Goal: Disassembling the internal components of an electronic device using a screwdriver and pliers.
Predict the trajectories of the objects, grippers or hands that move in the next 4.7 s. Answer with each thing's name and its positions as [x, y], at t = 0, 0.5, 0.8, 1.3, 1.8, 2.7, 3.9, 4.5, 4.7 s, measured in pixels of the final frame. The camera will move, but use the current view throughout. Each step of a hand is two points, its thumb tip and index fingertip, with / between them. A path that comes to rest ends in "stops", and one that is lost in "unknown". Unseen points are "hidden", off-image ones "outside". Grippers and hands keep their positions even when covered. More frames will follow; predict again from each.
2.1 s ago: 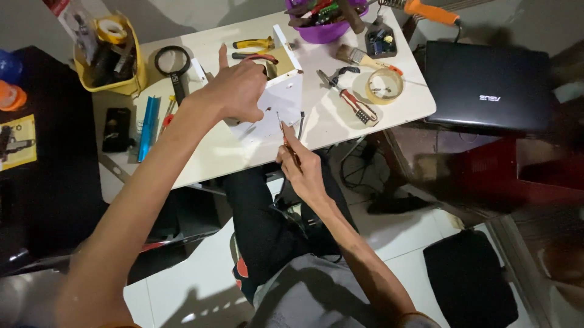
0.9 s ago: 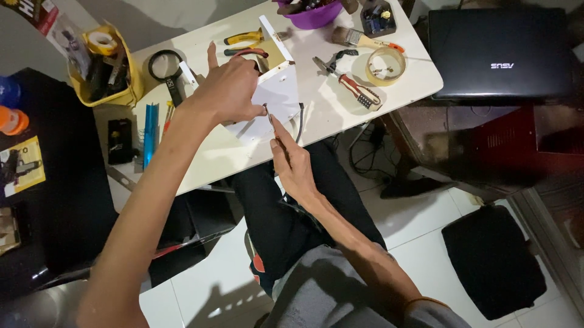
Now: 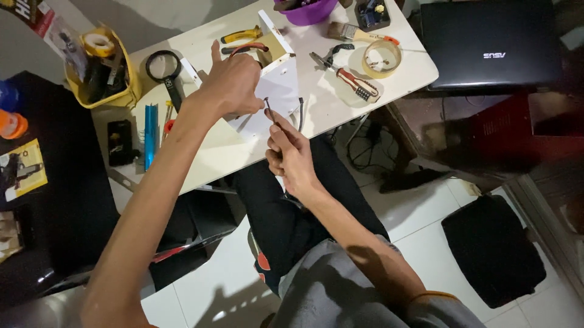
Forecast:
thin brown-handled screwdriver: [279, 130] [276, 128] [277, 133] [285, 126] [280, 124] [287, 126] [280, 121] [290, 124] [288, 128]
left hand: [253, 104]/[241, 95] [257, 103]/[242, 94] [258, 99]/[244, 88] stops
right hand: [272, 127]/[266, 110] [277, 152]/[274, 109] [282, 127]/[265, 119] [280, 123]/[272, 108] [283, 147]/[278, 108] [287, 124]/[271, 114] [289, 142]/[276, 129] [292, 119]/[276, 114] [284, 119]/[273, 115]

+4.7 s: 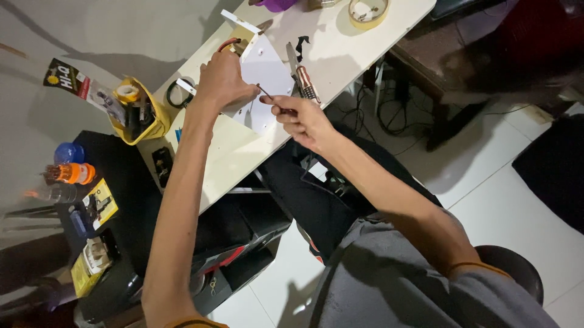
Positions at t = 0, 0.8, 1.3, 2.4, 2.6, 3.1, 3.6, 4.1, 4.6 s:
thin brown-handled screwdriver: [283, 108] [276, 105] [280, 104] [283, 97] [280, 94] [277, 100] [279, 109] [275, 103] [278, 104]
right hand: [276, 100]/[266, 101] [279, 106]/[266, 103] [282, 104]/[268, 97] [277, 96]/[275, 102] [275, 93]/[288, 105] [286, 111]/[269, 86] [270, 102]/[256, 103] [282, 113]/[275, 110] [276, 103]/[264, 98]

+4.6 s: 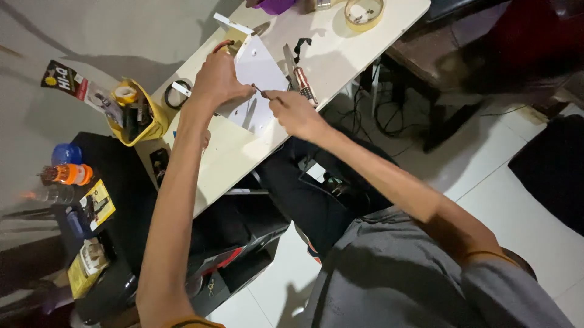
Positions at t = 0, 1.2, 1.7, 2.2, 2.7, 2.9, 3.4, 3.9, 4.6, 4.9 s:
left hand: [252, 91]/[228, 87] [250, 94]/[228, 86] [250, 96]/[227, 88] [249, 94]/[227, 87] [250, 94]/[226, 87] [245, 92]/[230, 91] [247, 91]/[232, 92] [239, 92]/[224, 78] stops
right hand: [274, 100]/[263, 95] [276, 97]/[273, 111] [269, 103]/[262, 94] [268, 94]/[258, 96] [286, 109]/[261, 85] [271, 98]/[262, 91] [271, 92]/[266, 96] [268, 98]/[256, 103] [267, 101]/[258, 108] [285, 116]/[267, 90]

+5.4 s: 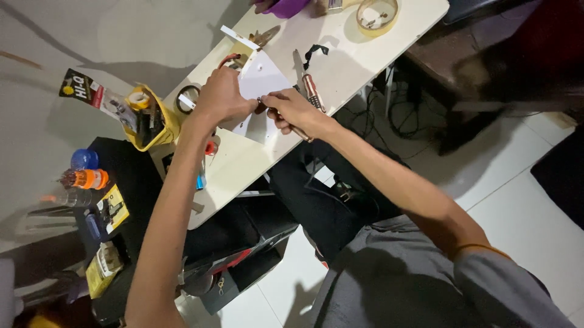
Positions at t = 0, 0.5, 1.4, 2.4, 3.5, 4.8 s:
white metal device casing: [254, 87] [252, 89] [248, 89] [247, 91] [243, 98] [238, 89]
thin brown-handled screwdriver: [294, 128] [298, 120] [287, 111] [289, 118] [281, 122] [401, 33]
left hand: [254, 104]/[242, 101] [260, 105]/[241, 103] [249, 110]/[226, 96] [253, 109]/[237, 97] [237, 108]/[224, 100] [238, 106]/[221, 101]
right hand: [265, 99]/[261, 108] [262, 100]/[274, 110] [258, 104]/[266, 110] [259, 105]/[257, 106] [256, 103]/[262, 106] [380, 27]/[374, 28]

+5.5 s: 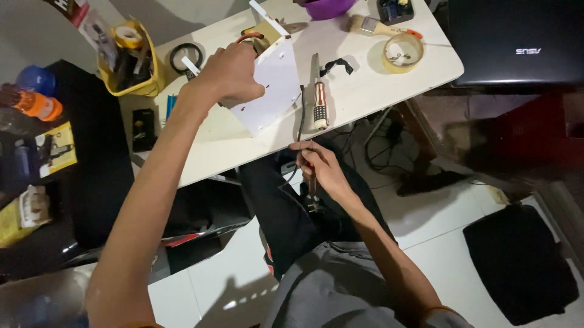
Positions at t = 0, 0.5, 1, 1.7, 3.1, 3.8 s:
thin brown-handled screwdriver: [310, 173] [315, 154] [315, 163] [303, 180] [323, 141] [310, 167]
left hand: [246, 90]/[238, 73] [263, 90]/[246, 70] [263, 90]/[244, 71] [270, 89]/[248, 73] [294, 78]/[252, 79] [249, 92]/[223, 85]
right hand: [305, 149]/[290, 148] [299, 148]/[290, 149] [303, 159]/[296, 163] [299, 159]/[282, 158] [311, 136]/[303, 135] [305, 146]/[289, 145]

